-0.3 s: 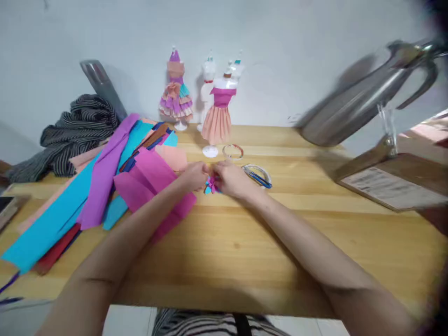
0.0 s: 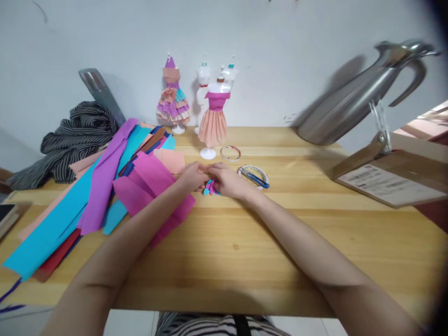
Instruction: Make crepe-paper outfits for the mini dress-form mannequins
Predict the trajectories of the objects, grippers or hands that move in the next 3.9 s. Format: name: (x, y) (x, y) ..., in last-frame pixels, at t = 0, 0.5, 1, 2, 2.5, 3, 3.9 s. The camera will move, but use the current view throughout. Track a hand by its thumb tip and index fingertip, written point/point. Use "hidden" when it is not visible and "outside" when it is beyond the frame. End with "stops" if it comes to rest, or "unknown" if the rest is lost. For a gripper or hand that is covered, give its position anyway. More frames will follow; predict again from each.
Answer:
pink and blue crepe-paper flower: (209, 187) (213, 188) (222, 162) (217, 168) (214, 168) (214, 163) (215, 171)
left hand: (211, 178)/(210, 170) (201, 172)/(203, 166) (222, 170)/(221, 160) (211, 168)/(216, 172) (213, 170)/(215, 173) (216, 165)/(214, 172) (211, 174)/(213, 177)
right hand: (216, 182)/(204, 177) (216, 187)/(213, 186) (221, 165)/(221, 161) (215, 169)/(220, 165) (213, 171)/(219, 164) (213, 167)/(218, 161) (213, 174)/(215, 166)

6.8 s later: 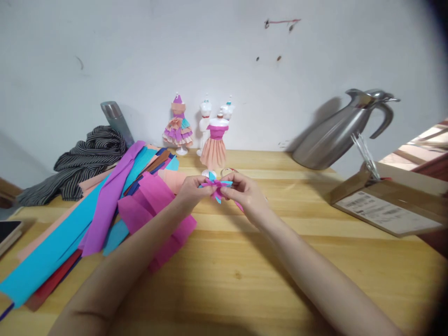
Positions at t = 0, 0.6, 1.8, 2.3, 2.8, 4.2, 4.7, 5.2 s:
left hand: (220, 188)/(216, 193) (221, 188)/(220, 194) (218, 187)/(221, 181) (218, 188)/(221, 181) (217, 190)/(219, 182) (217, 192)/(219, 184) stops
right hand: (218, 189)/(221, 187) (226, 186)/(223, 186) (227, 190)/(225, 182) stops

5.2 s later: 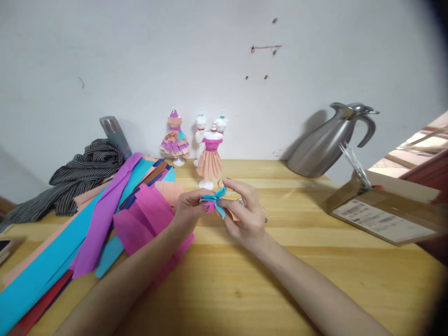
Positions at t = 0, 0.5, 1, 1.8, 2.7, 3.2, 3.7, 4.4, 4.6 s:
pink and blue crepe-paper flower: (214, 201) (216, 199) (221, 196) (214, 202) (217, 205) (218, 222) (218, 216) (217, 215) (217, 213)
right hand: (224, 206)/(216, 207) (226, 204)/(218, 202) (225, 198)/(225, 199) (220, 204)/(219, 204) (226, 195)/(223, 197) (214, 211)/(223, 214) (217, 208)/(226, 211) (220, 209)/(224, 211) (220, 205)/(224, 211)

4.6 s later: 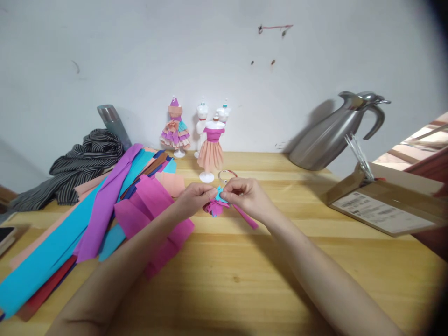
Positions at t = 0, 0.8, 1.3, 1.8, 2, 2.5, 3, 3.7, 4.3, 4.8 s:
pink and blue crepe-paper flower: (217, 203) (215, 197) (215, 195) (214, 192) (215, 194) (216, 191) (219, 189) (217, 194) (216, 192) (219, 190)
left hand: (219, 191)/(210, 206) (220, 184)/(210, 198) (219, 186)/(213, 201) (215, 182)/(210, 198) (217, 184)/(214, 200) (216, 182)/(215, 196) (215, 179)/(216, 195) (216, 194)/(217, 204) (216, 189)/(212, 200) (218, 189)/(217, 203)
right hand: (221, 195)/(224, 201) (224, 191)/(224, 193) (223, 194)/(219, 194) (223, 200)/(214, 194) (223, 196)/(217, 193) (227, 194)/(220, 196) (225, 193)/(220, 195) (222, 196)/(217, 196) (223, 195)/(218, 194) (225, 191)/(222, 193)

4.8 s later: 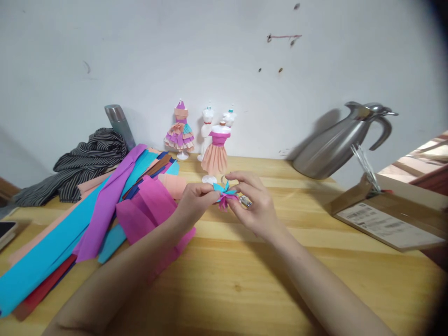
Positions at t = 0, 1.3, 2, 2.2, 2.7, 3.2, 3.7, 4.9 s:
pink and blue crepe-paper flower: (225, 195) (225, 194) (221, 197) (223, 196) (218, 195) (216, 193) (221, 195) (214, 215)
left hand: (224, 194)/(222, 208) (216, 177)/(221, 189) (215, 177)/(215, 187) (221, 186)/(217, 186) (222, 199)/(218, 188) (215, 198)/(216, 179) (216, 183)/(214, 176) (211, 212)/(218, 203)
right hand: (230, 196)/(228, 198) (227, 195)/(225, 192) (224, 198)/(222, 193) (224, 197)/(224, 195) (222, 199)/(223, 196) (218, 199)/(219, 199) (224, 196)/(225, 199) (233, 187)/(235, 192)

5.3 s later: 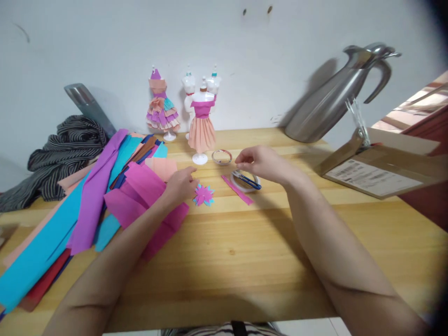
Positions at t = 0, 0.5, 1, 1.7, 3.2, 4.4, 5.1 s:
blue craft snips: (247, 180) (247, 180) (247, 180) (247, 180) (247, 180) (242, 176) (259, 186)
left hand: (195, 180)/(198, 171) (191, 172)/(194, 174) (191, 175)/(195, 178) (191, 175)/(195, 178) (195, 175)/(199, 178) stops
right hand: (239, 166)/(238, 168) (223, 160)/(222, 161) (223, 160)/(221, 164) (220, 153)/(223, 157) (229, 155)/(228, 157) (244, 183)/(246, 183) (258, 194)/(252, 193)

